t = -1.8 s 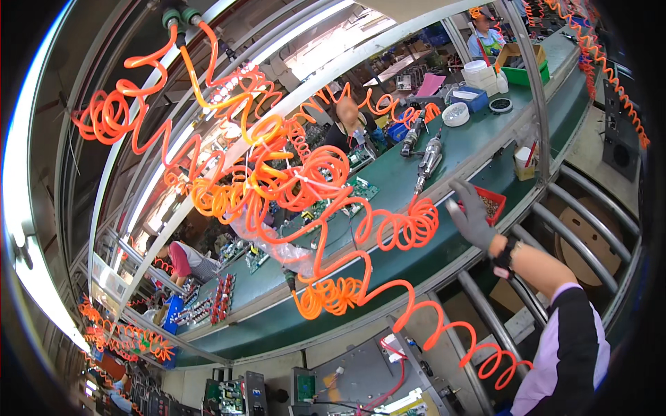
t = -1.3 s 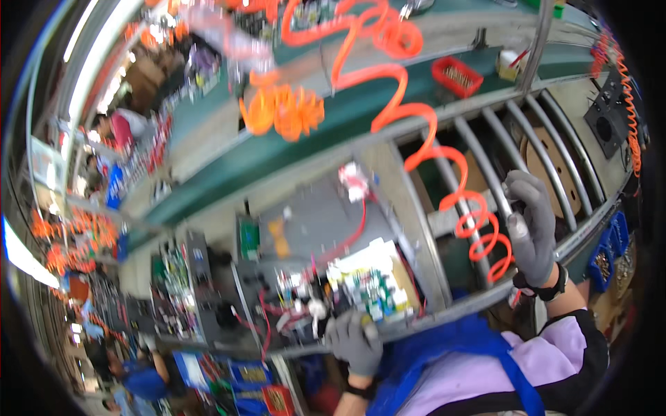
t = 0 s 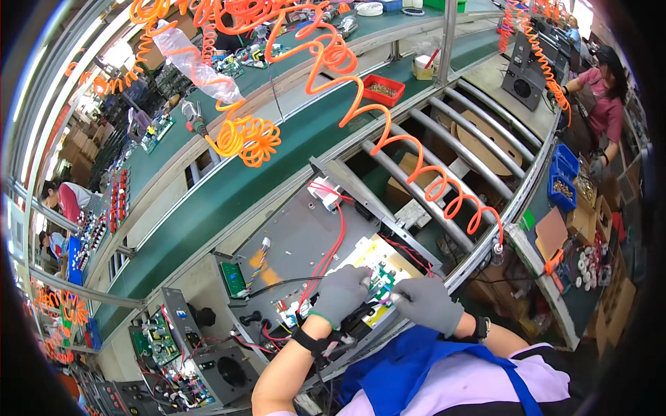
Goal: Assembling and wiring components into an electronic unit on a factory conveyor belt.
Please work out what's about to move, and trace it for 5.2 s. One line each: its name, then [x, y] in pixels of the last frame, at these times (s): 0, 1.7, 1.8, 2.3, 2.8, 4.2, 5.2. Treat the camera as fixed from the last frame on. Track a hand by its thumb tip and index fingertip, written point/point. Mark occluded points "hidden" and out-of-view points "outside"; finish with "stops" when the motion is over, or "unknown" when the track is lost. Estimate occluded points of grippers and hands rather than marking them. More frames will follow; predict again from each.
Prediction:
left hand: [369, 282]/[371, 274] outside outside [379, 391]/[360, 378] [378, 352]/[357, 345] [365, 410]/[352, 409] outside
right hand: [396, 298]/[395, 297] outside outside [389, 408]/[371, 396] [421, 272]/[404, 241] [386, 277]/[366, 271] [338, 410]/[318, 398]

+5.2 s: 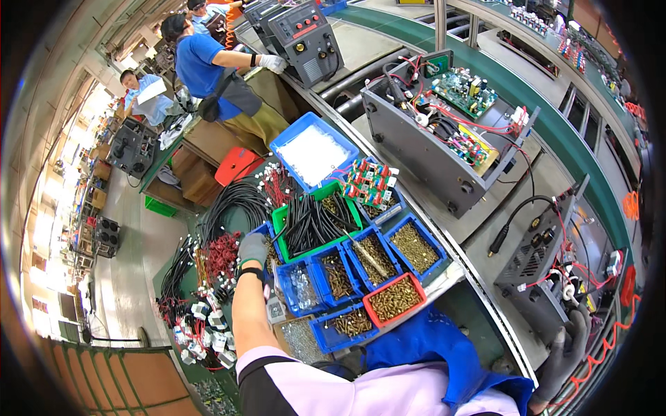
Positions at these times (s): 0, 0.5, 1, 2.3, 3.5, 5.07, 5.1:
panel of small green circuit boards with red wires: [369, 182] [369, 182] [369, 182] [369, 182] [369, 182] [359, 180] [359, 201]
bunch of black sleeving tubes: [315, 222] [315, 222] [329, 215] hidden [329, 217] stops
left hand: [263, 246]/[264, 238] [266, 249]/[269, 241] [313, 222]/[313, 226] [373, 223]/[383, 221] [288, 234]/[282, 232] [315, 239]/[327, 237] [303, 232]/[316, 230]
right hand: [563, 333]/[574, 313] [529, 314]/[540, 293] [529, 326]/[541, 308] [501, 353]/[508, 340] [512, 368]/[518, 359] [382, 179]/[389, 161] [382, 195]/[388, 176]

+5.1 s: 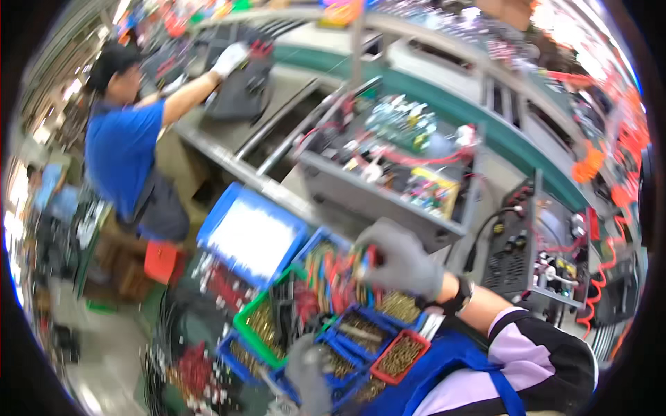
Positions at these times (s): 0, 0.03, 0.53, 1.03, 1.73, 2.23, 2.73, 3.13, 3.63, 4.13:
panel of small green circuit boards with red wires: [335, 277] [342, 298] [420, 368] [412, 371] hidden hidden [399, 410] [389, 400] [375, 415] outside
left hand: [308, 349]/[316, 338] [292, 349]/[302, 338] [412, 374]/[408, 370] [427, 377]/[427, 378] [364, 391]/[358, 380] [354, 402]/[347, 396] [354, 400]/[376, 402] [296, 383]/[296, 390] [360, 406]/[365, 406] outside
right hand: [364, 270]/[365, 247] [369, 286]/[368, 263] [410, 373]/[407, 356] [405, 372]/[398, 370] [365, 336]/[373, 328] [361, 406]/[373, 396] [386, 410]/[378, 408] [378, 392]/[372, 388] [350, 396]/[346, 387] [347, 415]/outside

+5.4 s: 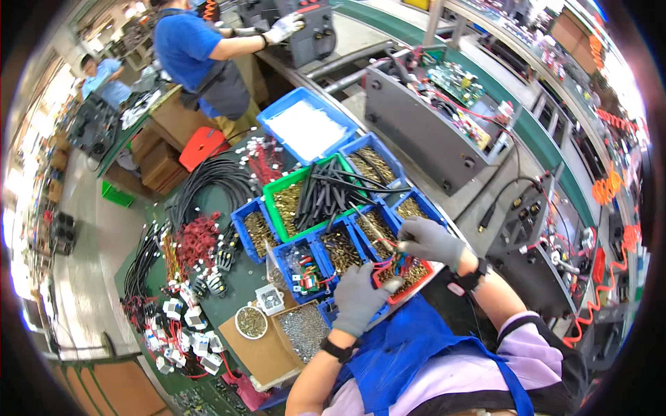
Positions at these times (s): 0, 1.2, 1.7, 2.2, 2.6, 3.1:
strip of small green circuit boards with red wires: [395, 266] [374, 320] [353, 310] [362, 293] [361, 323] [375, 332]
left hand: [399, 283]/[374, 270] [354, 308]/[364, 319] [352, 321]/[349, 316] [311, 269]/[297, 267] [356, 312]/[358, 317] [371, 322]/[376, 326]
right hand: [402, 247]/[405, 240] [354, 284]/[363, 306] [352, 297]/[368, 299] [353, 260]/[360, 269] [358, 290]/[362, 292] [364, 305]/[367, 315]

